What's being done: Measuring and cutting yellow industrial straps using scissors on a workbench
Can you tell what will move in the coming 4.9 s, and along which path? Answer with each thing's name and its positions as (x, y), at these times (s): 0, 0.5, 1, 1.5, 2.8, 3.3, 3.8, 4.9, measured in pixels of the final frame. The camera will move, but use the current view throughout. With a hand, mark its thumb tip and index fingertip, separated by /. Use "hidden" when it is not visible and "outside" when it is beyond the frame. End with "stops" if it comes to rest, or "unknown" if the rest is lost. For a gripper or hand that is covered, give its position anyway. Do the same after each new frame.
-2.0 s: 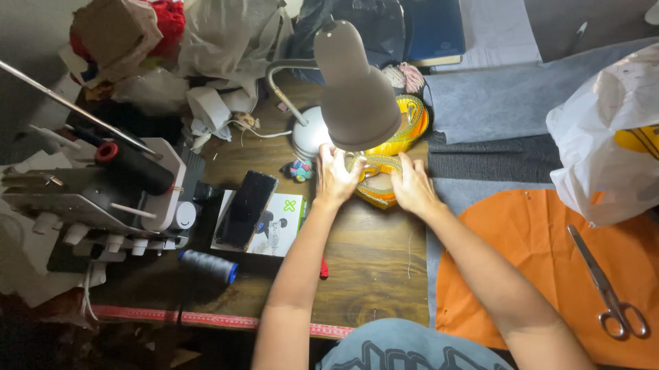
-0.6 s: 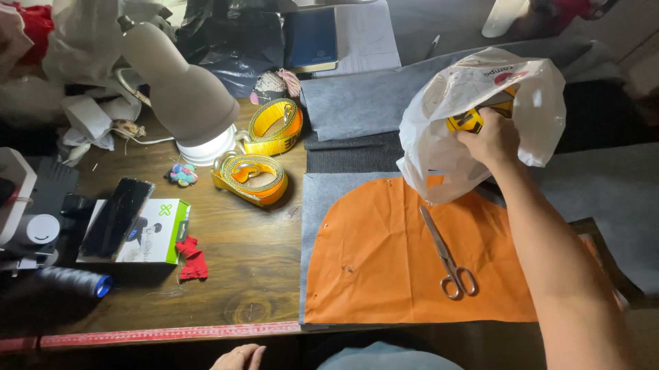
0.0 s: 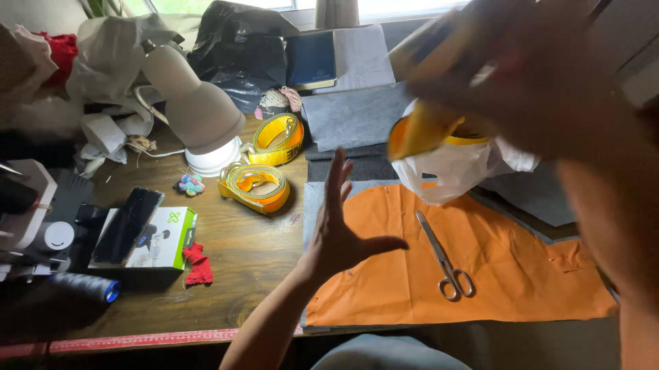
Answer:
metal scissors: (445, 262) (445, 262) (445, 262) (445, 262) (445, 262) (445, 299) (295, 306) (246, 271)
long yellow strap with ring and hook: (432, 118) (344, 225) (312, 267) (304, 287) (297, 308) (307, 310) (290, 308) (280, 316)
left hand: (402, 251)/(336, 155) (314, 222)/(308, 219) (242, 272)/(275, 285) (293, 239)/(294, 222) (219, 266)/(219, 266) (235, 268)/(236, 268) (219, 263)/(220, 263) (219, 257)/(222, 259)
right hand: (413, 87)/(428, 74) (378, 212)/(376, 190) (341, 239)/(319, 224) (316, 229)/(322, 213) unknown

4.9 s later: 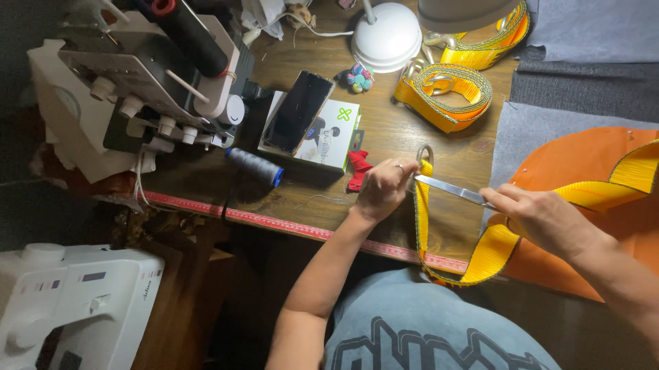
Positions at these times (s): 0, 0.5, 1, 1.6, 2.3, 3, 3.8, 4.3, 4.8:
metal scissors: (468, 195) (550, 208) (513, 198) (515, 219) (530, 197) (512, 229) (513, 214) (562, 181) (513, 167)
long yellow strap with ring and hook: (484, 252) (495, 251) (491, 256) (481, 268) (479, 251) (483, 242) (479, 227) (480, 220) (465, 222)
left hand: (412, 168)/(416, 171) (479, 163)/(480, 168) (476, 164)/(474, 165) (306, 237)/(320, 225) (440, 217)/(440, 215) (462, 235)/(464, 223) (463, 220)/(464, 206) (454, 210)/(451, 197) (445, 199)/(448, 201)
right hand: (510, 211)/(485, 196) (534, 251)/(537, 210) (520, 227)/(521, 200) (484, 234)/(502, 228) (467, 209)/(495, 200) (537, 267)/(523, 226) (541, 231)/(527, 207) (542, 219)/(560, 199) (478, 199)/(491, 181)

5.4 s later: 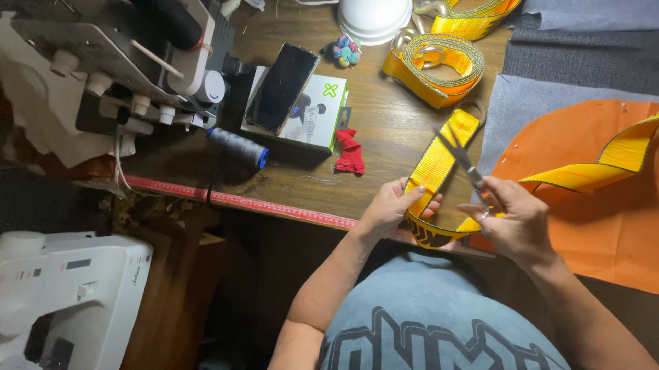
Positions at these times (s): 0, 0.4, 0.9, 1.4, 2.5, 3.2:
metal scissors: (472, 173) outside outside stops
long yellow strap with ring and hook: (438, 211) (466, 208) (543, 196) (596, 206) outside (645, 131)
left hand: (425, 189)/(431, 186) (438, 171)/(446, 151) (484, 196)/(507, 186) (553, 219)/(577, 198) outside outside
right hand: (471, 209)/(482, 185) outside outside (631, 178)/outside (622, 168)/outside (600, 210)/(641, 208)

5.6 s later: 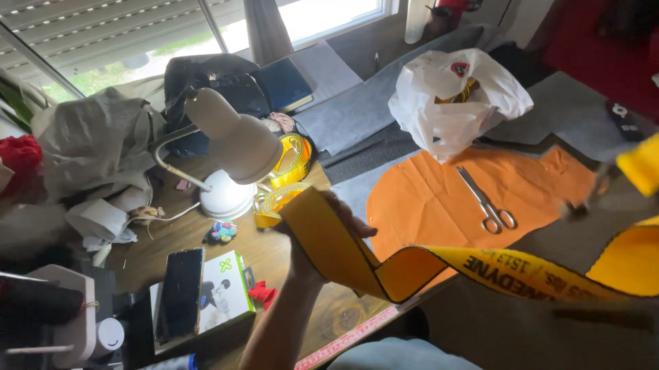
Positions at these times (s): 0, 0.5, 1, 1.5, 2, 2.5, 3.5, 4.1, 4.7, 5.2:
long yellow strap with ring and hook: (345, 252) (349, 255) (339, 296) (438, 234) (552, 258) (520, 268) (538, 253) (513, 217) (418, 222) (405, 213)
left hand: (260, 212)/(319, 194) (297, 215)/(353, 199) (297, 277)/(346, 247) (472, 246)/(482, 219) (580, 303)/(539, 239) (502, 271)/(513, 237) (492, 292)/(475, 240) (490, 243)/(501, 202) (370, 230)/(402, 191) (418, 214)/(397, 195)

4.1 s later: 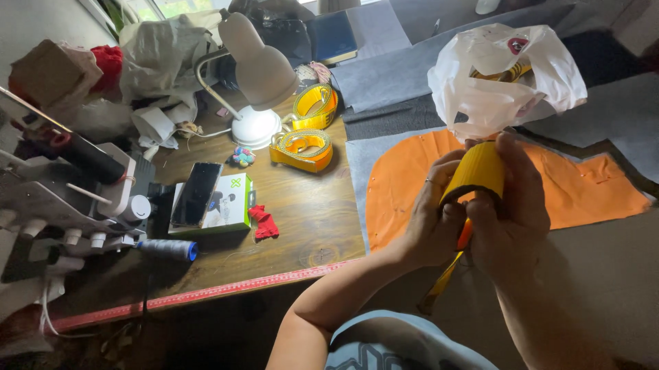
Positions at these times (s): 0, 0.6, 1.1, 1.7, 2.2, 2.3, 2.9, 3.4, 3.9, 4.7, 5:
long yellow strap with ring and hook: (476, 183) (397, 176) (400, 175) (399, 176) (432, 196) (426, 186) (399, 167) (421, 188) (398, 172) (399, 195) (367, 183)
left hand: (451, 206)/(470, 165) (347, 170)/(390, 143) (416, 181)/(402, 159) (368, 151)/(401, 146) (408, 236)/(433, 186) (422, 205)/(430, 171) (361, 151)/(407, 142) (424, 224)/(424, 173) (369, 167)/(393, 169) (415, 212)/(407, 153) (337, 155)/(353, 161)
right hand: (480, 199)/(507, 144) (420, 215)/(438, 189) (386, 163)/(401, 139) (396, 210)/(425, 181) (414, 211)/(435, 173) (411, 185)/(436, 156) (411, 216)/(425, 191) (407, 195)/(422, 163) (408, 207)/(429, 180) (382, 205)/(407, 157) (386, 218)/(400, 182)

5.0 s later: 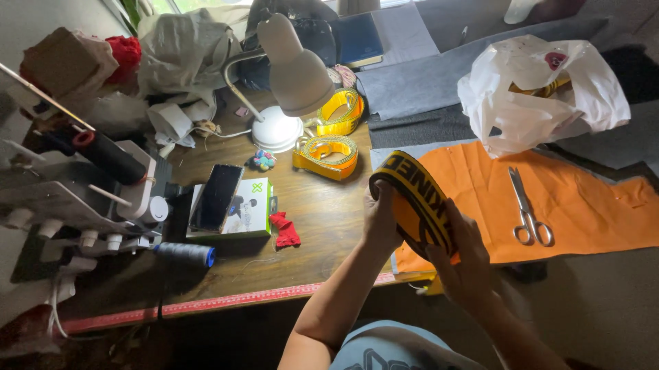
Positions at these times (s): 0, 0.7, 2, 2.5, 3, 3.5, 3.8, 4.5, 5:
metal scissors: (524, 208) (524, 208) (524, 208) (524, 208) (524, 208) (508, 227) (469, 243) (425, 225) (425, 203)
long yellow strap with ring and hook: (414, 203) (376, 220) (337, 193) (331, 192) (327, 194) (324, 190) (323, 187) (323, 188) (327, 191)
left hand: (382, 172)/(397, 178) (358, 206)/(360, 193) (316, 182)/(314, 170) (397, 214)/(394, 182) (390, 196)/(394, 197) (391, 198)/(391, 203) (386, 192)/(386, 196) (388, 194)/(386, 201) (366, 202)/(364, 205)
right hand: (435, 242)/(452, 206) (371, 205)/(369, 189) (402, 235)/(390, 226) (414, 209)/(413, 209) (481, 194)/(487, 181) (493, 250)/(512, 231) (455, 285)/(475, 253) (453, 222)/(442, 222) (412, 224)/(421, 213)

